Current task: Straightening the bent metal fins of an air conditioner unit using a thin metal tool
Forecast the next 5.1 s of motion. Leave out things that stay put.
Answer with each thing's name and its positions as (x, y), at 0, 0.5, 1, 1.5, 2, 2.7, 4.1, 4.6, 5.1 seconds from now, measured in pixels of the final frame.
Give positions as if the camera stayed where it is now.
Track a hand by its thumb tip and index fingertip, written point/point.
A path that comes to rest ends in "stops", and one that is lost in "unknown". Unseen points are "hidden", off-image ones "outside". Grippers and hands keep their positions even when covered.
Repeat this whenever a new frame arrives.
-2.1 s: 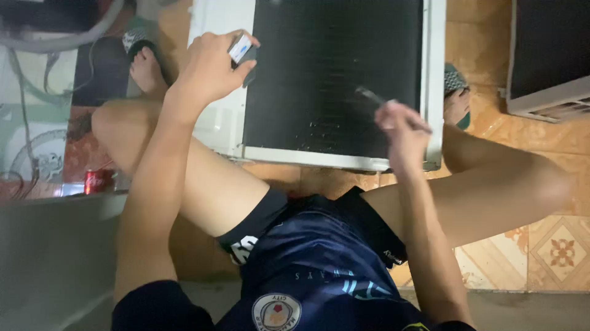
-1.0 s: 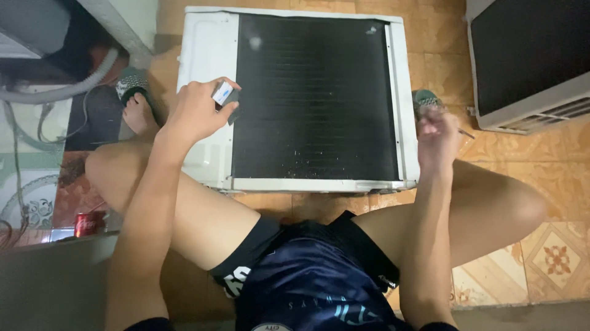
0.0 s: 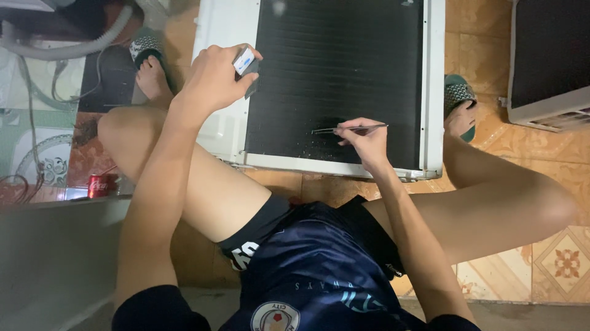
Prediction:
thin metal tweezers: (350, 129) (349, 127) (349, 126) (349, 128) (347, 130) (346, 131) (485, 124) (443, 113) (382, 100)
right hand: (340, 131)/(341, 126) (339, 131)/(339, 125) (341, 129)/(343, 122) (339, 127)/(341, 123) (334, 130)/(336, 126) (331, 133)/(333, 128) (487, 112)/(491, 115) (439, 97)/(453, 91) (368, 94)/(380, 90)

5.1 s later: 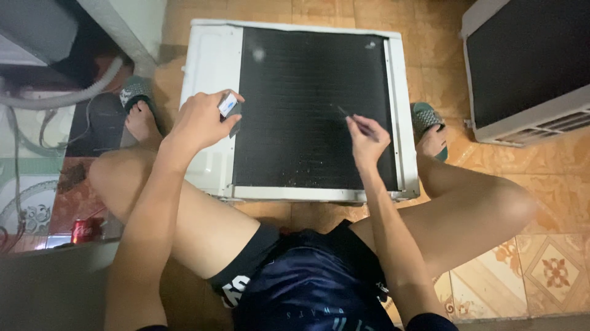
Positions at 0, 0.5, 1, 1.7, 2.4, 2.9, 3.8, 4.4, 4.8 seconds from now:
thin metal tweezers: (358, 124) (348, 120) (345, 121) (343, 118) (350, 117) (446, 131) (341, 154) (350, 154) (350, 155)
right hand: (345, 119)/(355, 116) (340, 119)/(347, 114) (338, 120)/(340, 115) (339, 118)/(340, 113) (342, 114)/(345, 110) (446, 115)/(454, 120) (331, 154)/(339, 150) (345, 153)/(349, 152) (347, 155)/(349, 152)

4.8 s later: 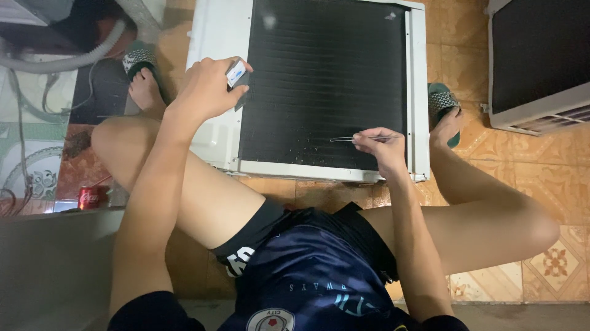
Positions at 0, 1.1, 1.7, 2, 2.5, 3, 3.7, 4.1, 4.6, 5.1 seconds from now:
thin metal tweezers: (363, 139) (468, 130) (390, 123) (365, 135) (377, 142) (375, 134) (362, 128) (378, 130) (383, 137) (380, 139)
flat metal blade with white and blue label: (238, 78) (237, 81) (236, 79) (234, 80) (235, 81) (246, 90) (303, 142) (268, 95) (257, 82) (258, 82)
left hand: (239, 88)/(246, 72) (238, 89)/(245, 73) (237, 89)/(243, 73) (235, 90)/(243, 73) (236, 92)/(243, 75) (246, 101)/(255, 86) (306, 146)/(320, 127) (279, 94)/(287, 86) (268, 83)/(273, 70) (268, 84)/(273, 70)
right hand: (359, 138)/(362, 136) (463, 119)/(465, 116) (389, 122)/(387, 118) (363, 133)/(358, 128) (375, 141)/(375, 139) (375, 134)/(377, 130) (353, 126)/(359, 122) (365, 128)/(371, 125) (367, 140)/(369, 133) (363, 142)/(366, 137)

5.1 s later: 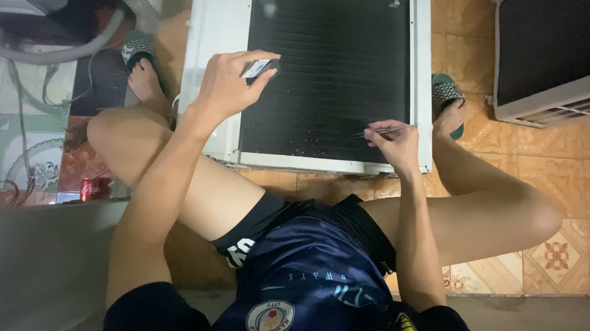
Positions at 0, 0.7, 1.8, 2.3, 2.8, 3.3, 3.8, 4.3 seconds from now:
thin metal tweezers: (384, 131) (383, 132) (386, 131) (385, 132) (385, 133) (385, 133) (356, 131) (341, 138)
flat metal blade with white and blue label: (260, 70) (260, 69) (261, 70) (261, 69) (261, 69) (261, 70) (268, 75) (271, 75)
right hand: (367, 133)/(370, 129) (365, 135)/(370, 129) (366, 134)/(370, 129) (363, 133)/(367, 128) (362, 133)/(368, 128) (363, 134)/(367, 128) (341, 133)/(342, 129) (326, 146)/(327, 135)

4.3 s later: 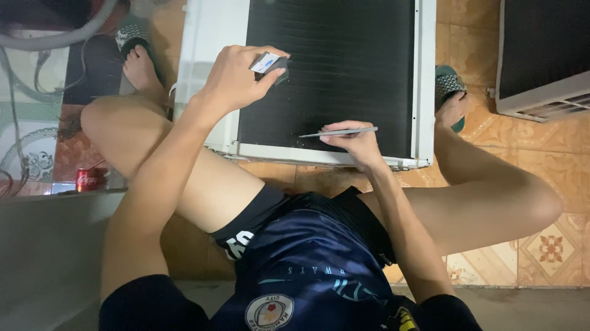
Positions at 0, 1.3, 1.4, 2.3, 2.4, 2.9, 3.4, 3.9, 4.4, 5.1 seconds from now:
right hand: (325, 140)/(326, 129) (325, 130)/(327, 127) (325, 131)/(327, 127) (326, 131)/(329, 126) (326, 130)/(329, 126) (325, 127)/(329, 125) (329, 128)/(332, 123) (328, 127)/(331, 124) stops

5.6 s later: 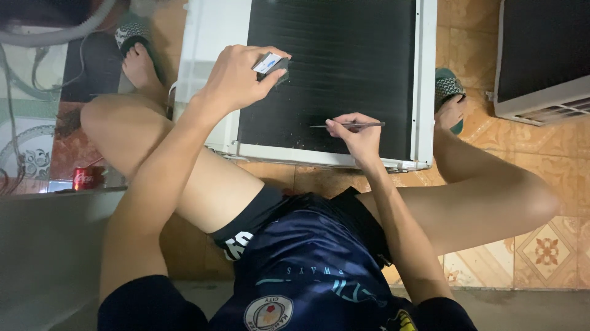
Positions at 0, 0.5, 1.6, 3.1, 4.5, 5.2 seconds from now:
thin metal tweezers: (348, 125) (361, 119) (358, 121) (349, 131) (410, 104) (353, 129)
right hand: (331, 124)/(334, 123) (348, 114)/(351, 115) (342, 121)/(347, 116) (332, 129)/(336, 126) (401, 95)/(409, 96) (337, 130)/(342, 123)

